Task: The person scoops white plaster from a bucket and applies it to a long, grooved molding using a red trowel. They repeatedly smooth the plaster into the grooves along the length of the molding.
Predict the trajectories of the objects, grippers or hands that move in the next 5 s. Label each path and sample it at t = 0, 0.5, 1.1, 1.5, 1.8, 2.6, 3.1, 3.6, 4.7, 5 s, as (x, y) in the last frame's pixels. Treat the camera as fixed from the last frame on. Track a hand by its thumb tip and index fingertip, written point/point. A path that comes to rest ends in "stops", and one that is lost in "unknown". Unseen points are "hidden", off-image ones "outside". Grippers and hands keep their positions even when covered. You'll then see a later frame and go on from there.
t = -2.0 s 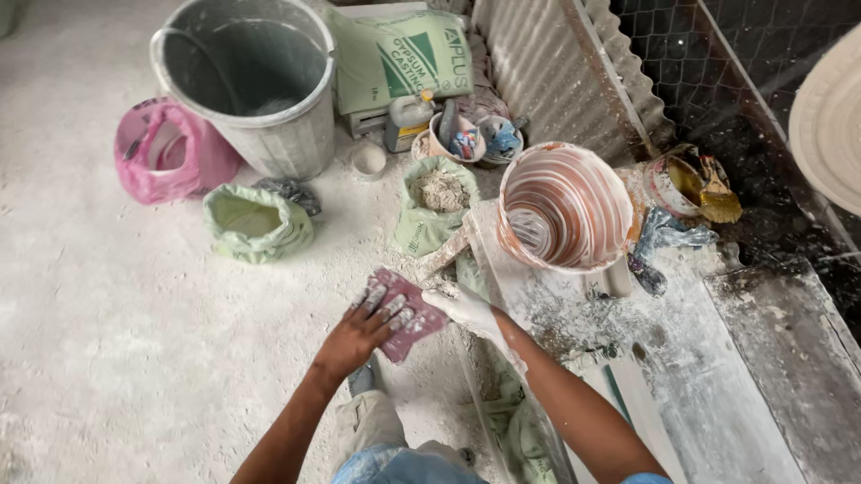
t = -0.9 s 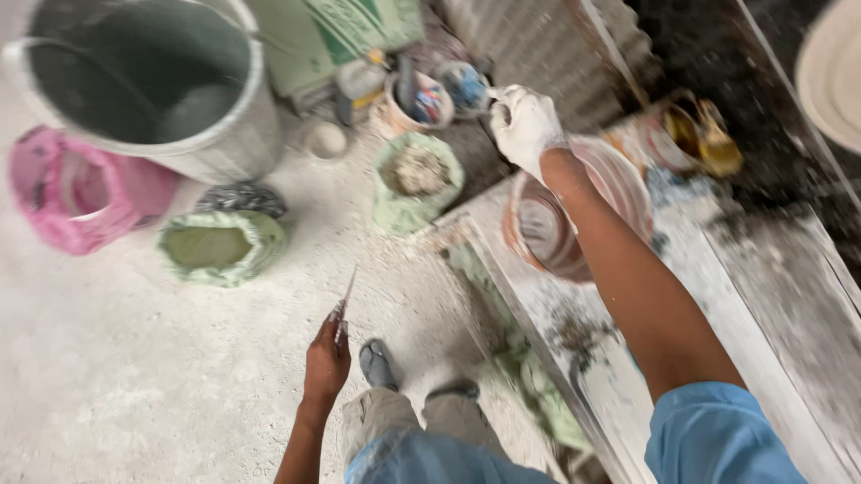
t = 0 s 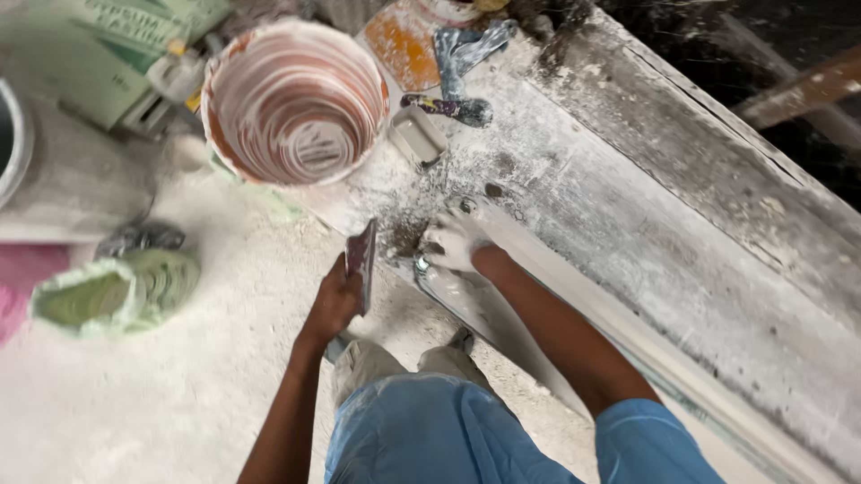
dark red plastic scraper (trowel): (362, 263) (429, 245) (431, 243) (449, 253) (399, 247) (461, 268) (461, 259) (483, 278) (646, 376) (739, 439)
left hand: (355, 273)/(361, 253) (445, 266)/(436, 240) (453, 266)/(442, 245) (457, 265)/(456, 242) (409, 278)/(414, 251) (486, 288)/(466, 256) (487, 279)/(463, 249) (513, 300)/(483, 269) (673, 396)/(626, 363) (774, 460)/(721, 424)
right hand: (432, 259)/(429, 239) (460, 290)/(460, 278) (466, 292)/(465, 277) (468, 279)/(464, 262) (430, 241)/(426, 234) (444, 196)/(435, 197) (463, 306)/(463, 279) (473, 325)/(473, 300) (590, 386)/(595, 359) (688, 425)/(668, 400)

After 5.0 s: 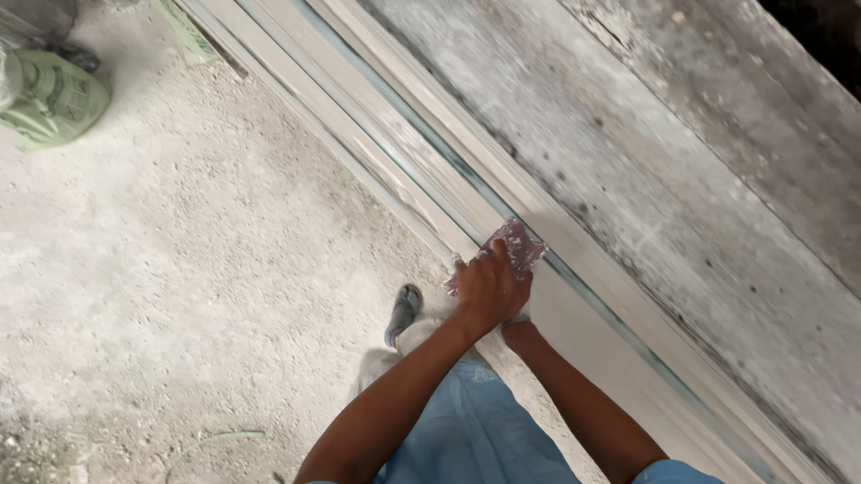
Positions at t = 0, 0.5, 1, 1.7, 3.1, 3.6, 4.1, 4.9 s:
dark red plastic scraper (trowel): (502, 255) (650, 374) outside outside outside outside outside (259, 337)
left hand: (528, 277)/(491, 241) (686, 392)/(642, 346) outside outside outside outside outside (255, 345)/(255, 321)
right hand: (489, 270)/(485, 252) (602, 369)/(612, 340) outside/(800, 479) outside outside outside (623, 371)/(613, 388) (384, 161)/(391, 196)

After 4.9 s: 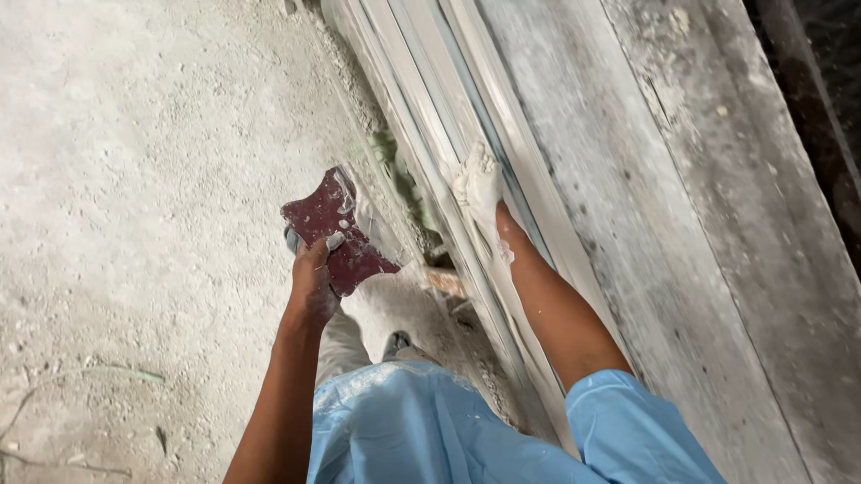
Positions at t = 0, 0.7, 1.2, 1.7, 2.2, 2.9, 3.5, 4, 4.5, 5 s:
dark red plastic scraper (trowel): (338, 233) (299, 21) outside outside (439, 31) (463, 83) (466, 89) (491, 85) (490, 86) (505, 99)
left hand: (334, 237)/(338, 219) (287, 21)/(298, 21) outside outside (420, 25)/(438, 16) (444, 78)/(468, 83) (452, 87)/(480, 86) (479, 84)/(512, 70) (481, 82)/(501, 77) (505, 96)/(538, 78)
right hand: (477, 144)/(471, 174) outside (446, 68)/(447, 83) (451, 68)/(437, 78) (433, 328)/(424, 320) (452, 287)/(440, 282) (450, 285)/(440, 283) (452, 285)/(451, 285) (465, 290)/(457, 287) (469, 294)/(460, 290)

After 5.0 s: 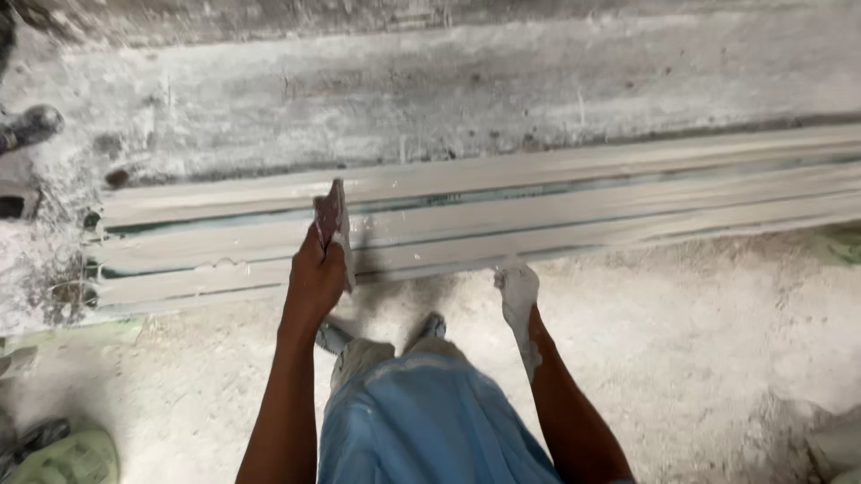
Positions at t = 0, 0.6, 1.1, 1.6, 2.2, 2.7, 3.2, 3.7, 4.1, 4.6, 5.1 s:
dark red plastic scraper (trowel): (334, 230) (341, 215) (349, 226) (337, 219) (326, 227) (302, 287) (246, 306) (247, 298) (246, 298) (246, 296) (312, 296)
left hand: (330, 230)/(318, 191) (340, 233)/(331, 206) (351, 252)/(340, 227) (345, 252)/(336, 227) (337, 257)/(324, 236) (313, 311)/(302, 293) (270, 313)/(239, 300) (274, 298)/(243, 290) (277, 296)/(240, 287) (278, 291)/(240, 284) (344, 295)/(308, 283)
right hand: (508, 258)/(502, 266) (517, 253)/(523, 281) (535, 146)/(542, 152) (547, 150)/(549, 152) (550, 159)/(559, 167) (512, 154)/(522, 145) (321, 313)/(317, 270) (273, 322)/(265, 309) (299, 310)/(283, 290) (324, 300)/(312, 281) (352, 308)/(344, 289)

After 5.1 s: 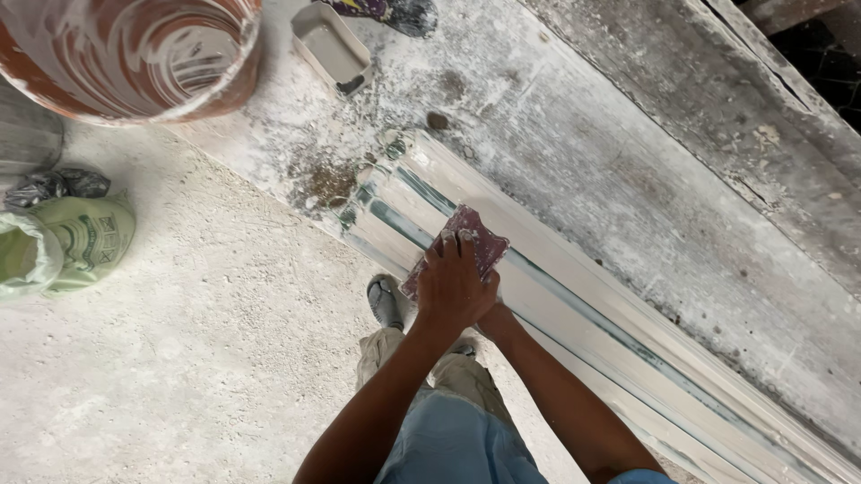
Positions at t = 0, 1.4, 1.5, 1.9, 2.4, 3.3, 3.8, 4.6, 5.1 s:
dark red plastic scraper (trowel): (457, 251) (786, 397) (825, 418) outside outside outside outside outside outside
left hand: (493, 275)/(458, 235) (832, 416)/(781, 372) outside/(822, 390) outside outside outside outside outside outside
right hand: (438, 268)/(439, 244) (693, 367)/(695, 339) (724, 378)/(726, 351) (855, 446)/(853, 423) outside outside outside outside (840, 397)/(857, 335)

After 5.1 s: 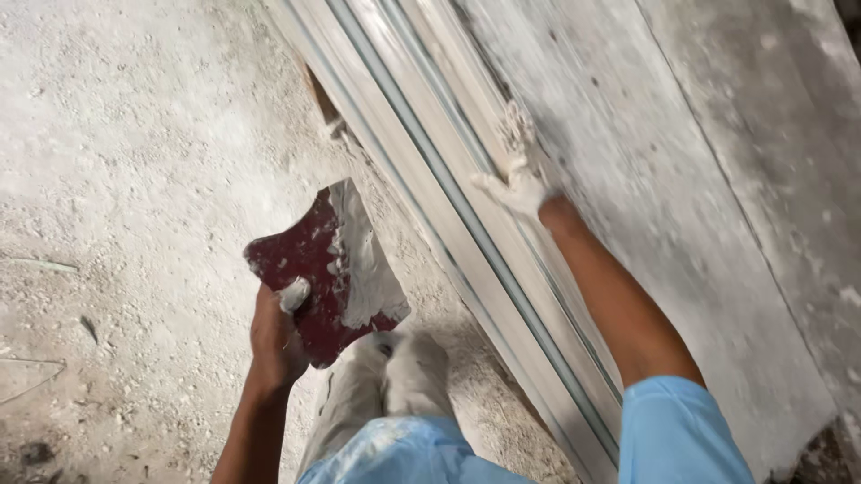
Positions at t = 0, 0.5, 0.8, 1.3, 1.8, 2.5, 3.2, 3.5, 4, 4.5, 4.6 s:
dark red plastic scraper (trowel): (327, 273) (211, 79) outside outside outside outside outside outside (476, 115) (575, 283) (601, 323)
left hand: (287, 282)/(316, 270) (143, 90)/(183, 77) outside outside outside outside outside outside (495, 128)/(467, 125) (600, 301)/(567, 293) (627, 344)/(596, 333)
right hand: (477, 179)/(510, 117) outside outside outside outside outside outside (393, 58)/(385, 47) (450, 178)/(451, 172) (584, 292)/(560, 274) (603, 313)/(576, 292)

